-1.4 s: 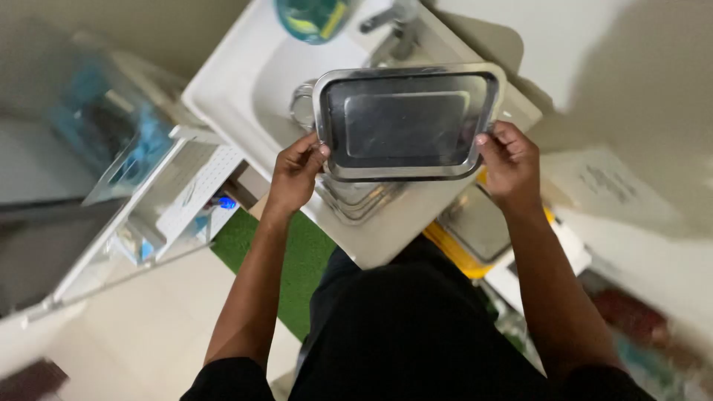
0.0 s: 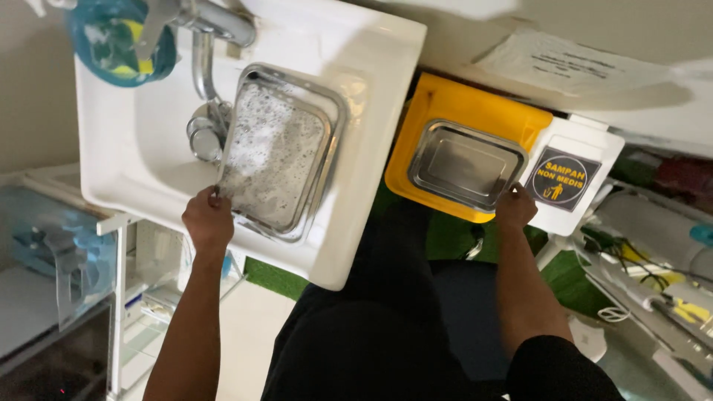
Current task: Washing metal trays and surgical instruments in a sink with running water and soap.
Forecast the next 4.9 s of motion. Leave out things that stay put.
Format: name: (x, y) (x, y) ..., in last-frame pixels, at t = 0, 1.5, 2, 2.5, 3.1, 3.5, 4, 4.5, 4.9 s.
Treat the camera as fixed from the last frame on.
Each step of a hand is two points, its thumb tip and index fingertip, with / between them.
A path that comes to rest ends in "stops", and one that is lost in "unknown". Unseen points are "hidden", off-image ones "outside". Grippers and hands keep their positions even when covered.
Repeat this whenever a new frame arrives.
shallow steel tray: (467, 165) (404, 214) stops
shallow steel tray: (273, 156) (286, 182) (283, 180) (283, 182) (284, 183) (285, 183) (283, 187) (266, 186) (225, 198)
left hand: (223, 198)/(215, 189) (257, 231)/(246, 231) (257, 230)/(248, 230) (254, 230)/(248, 231) (256, 232)/(258, 235) (256, 229)/(254, 228) (251, 229)/(255, 234) (224, 230)/(210, 219) (185, 234)/(181, 223)
right hand: (505, 191)/(509, 189) (313, 133)/(311, 122) (306, 136)/(313, 121) (304, 139)/(314, 120) (302, 137)/(311, 119) (301, 142)/(313, 126) (302, 142)/(313, 132) (293, 140)/(306, 130) (231, 123)/(220, 108)

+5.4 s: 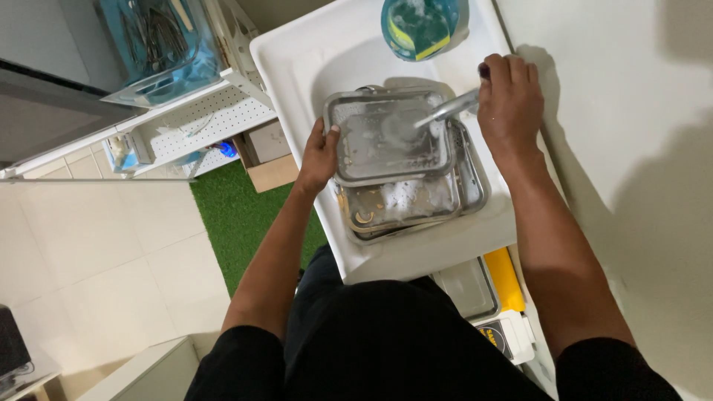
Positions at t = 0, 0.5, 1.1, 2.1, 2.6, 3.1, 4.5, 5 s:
shallow steel tray: (389, 136) (388, 126) (399, 129) (376, 118) (380, 117) (389, 119) (382, 129) (377, 128)
left hand: (336, 128)/(334, 115) (332, 119)/(330, 108) (341, 120)/(343, 111) (324, 120)/(310, 94) (321, 119)/(312, 97) (334, 117)/(325, 96) (330, 120)/(321, 104) (320, 122)/(315, 98)
right hand: (481, 83)/(485, 72) (449, 142)/(452, 135) (458, 147)/(457, 144) (434, 138)/(433, 133) (438, 146)/(438, 135) (446, 150)/(449, 142) (442, 153)/(441, 145) (438, 158)/(439, 152)

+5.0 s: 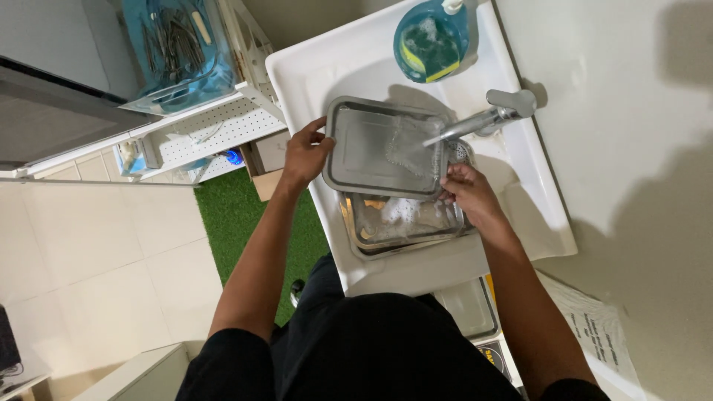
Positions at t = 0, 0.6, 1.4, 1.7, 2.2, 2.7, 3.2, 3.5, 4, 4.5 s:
shallow steel tray: (385, 148) (376, 141) (395, 167) (419, 158) (389, 172) (419, 160) (423, 159) (408, 150) (397, 153) (407, 154)
left hand: (330, 141)/(327, 118) (330, 138)/(324, 109) (330, 149)/(335, 130) (353, 142)/(354, 121) (334, 146)/(337, 132) (366, 135)/(370, 116) (369, 136)/(371, 120) (352, 142)/(347, 123) (342, 151)/(334, 132) (350, 150)/(344, 132)
right hand: (443, 179)/(444, 174) (429, 172)/(429, 161) (440, 211)/(452, 175) (469, 201)/(481, 164) (441, 216)/(449, 193) (462, 200)/(467, 192) (475, 179)/(472, 191) (465, 157)/(467, 163) (455, 153)/(459, 156) (465, 158)/(464, 161)

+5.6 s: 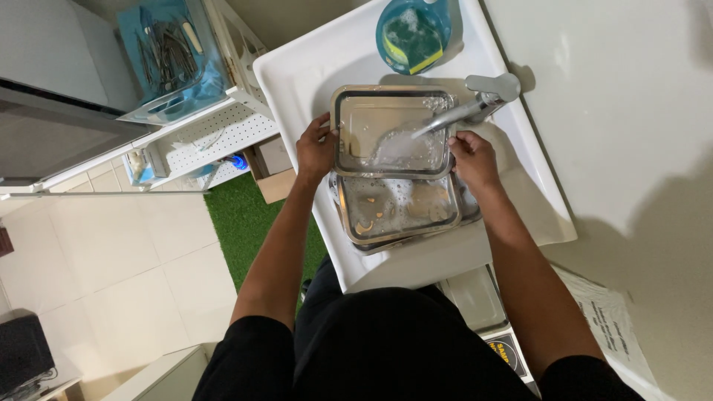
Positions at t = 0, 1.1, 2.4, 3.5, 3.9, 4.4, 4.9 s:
shallow steel tray: (392, 131) (371, 139) (401, 148) (382, 128) (369, 125) (373, 124) (398, 127)
left hand: (335, 132)/(327, 114) (306, 117)/(304, 112) (352, 122)/(352, 110) (335, 118)/(325, 104) (324, 125)/(312, 109) (329, 120)/(316, 102) (356, 120)/(343, 97)
right hand: (449, 140)/(449, 139) (436, 141)/(418, 152) (456, 152)/(445, 162) (441, 140)/(434, 131) (433, 139)/(432, 131) (438, 143)/(436, 132) (450, 145)/(446, 135)

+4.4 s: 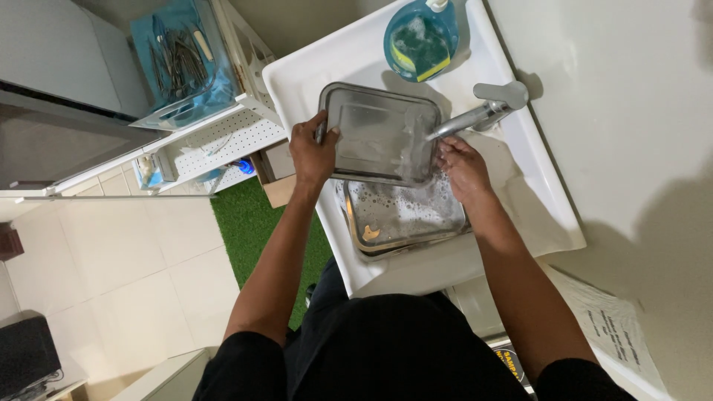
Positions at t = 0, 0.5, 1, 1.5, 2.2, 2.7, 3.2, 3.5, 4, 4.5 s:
shallow steel tray: (379, 134) (404, 137) (407, 139) (411, 137) (417, 137) (416, 146) (411, 147) (397, 139) (379, 137) (357, 118)
left hand: (335, 130)/(322, 113) (362, 129)/(349, 106) (442, 166)/(431, 130) (445, 166)/(451, 135) (436, 168)/(438, 136) (366, 133)/(350, 119) (355, 136)/(348, 128) (341, 133)/(338, 123) (316, 125)/(333, 130) (285, 125)/(301, 135)
right hand: (444, 152)/(442, 141) (456, 154)/(453, 144) (456, 160)/(460, 156) (462, 161)/(462, 157) (464, 164)/(465, 159) (467, 158)/(466, 151) (464, 154)/(461, 147) (461, 141)/(452, 135) (446, 130)/(436, 129) (450, 133)/(429, 138)

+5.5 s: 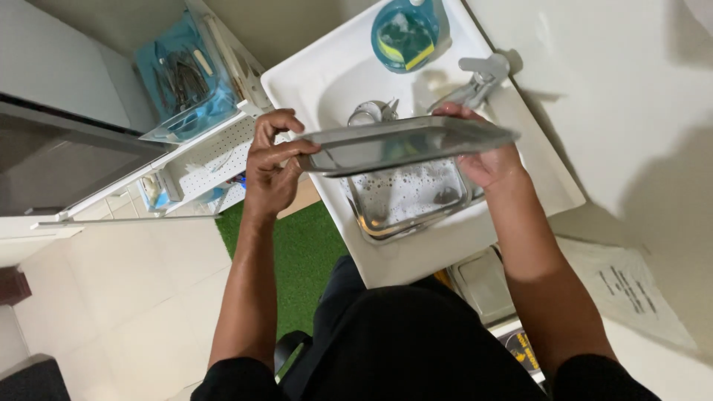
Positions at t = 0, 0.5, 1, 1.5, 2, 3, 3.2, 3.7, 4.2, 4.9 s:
shallow steel tray: (403, 145) (408, 189) (522, 302) (500, 303) (489, 306) stops
shallow steel tray: (405, 192) (405, 192) (405, 192) (442, 200) (426, 206) (398, 204) (396, 200) (390, 159) (394, 150) (383, 145)
left hand: (313, 156)/(317, 150) (363, 180)/(374, 176) (493, 235)/(503, 229) (408, 180)/(402, 164) (379, 200)/(359, 181) (354, 200)/(338, 196) (350, 194)/(333, 188) (344, 159)/(331, 138) (347, 160)/(340, 130) (336, 162)/(323, 126)
right hand: (467, 111)/(451, 108) (501, 188)/(502, 181) (573, 345)/(608, 338) (544, 342)/(569, 340) (574, 312)/(584, 315) (449, 189)/(460, 182) (449, 188)/(459, 182) (447, 163)/(449, 155) (449, 163)/(454, 153) (443, 158)/(443, 151)

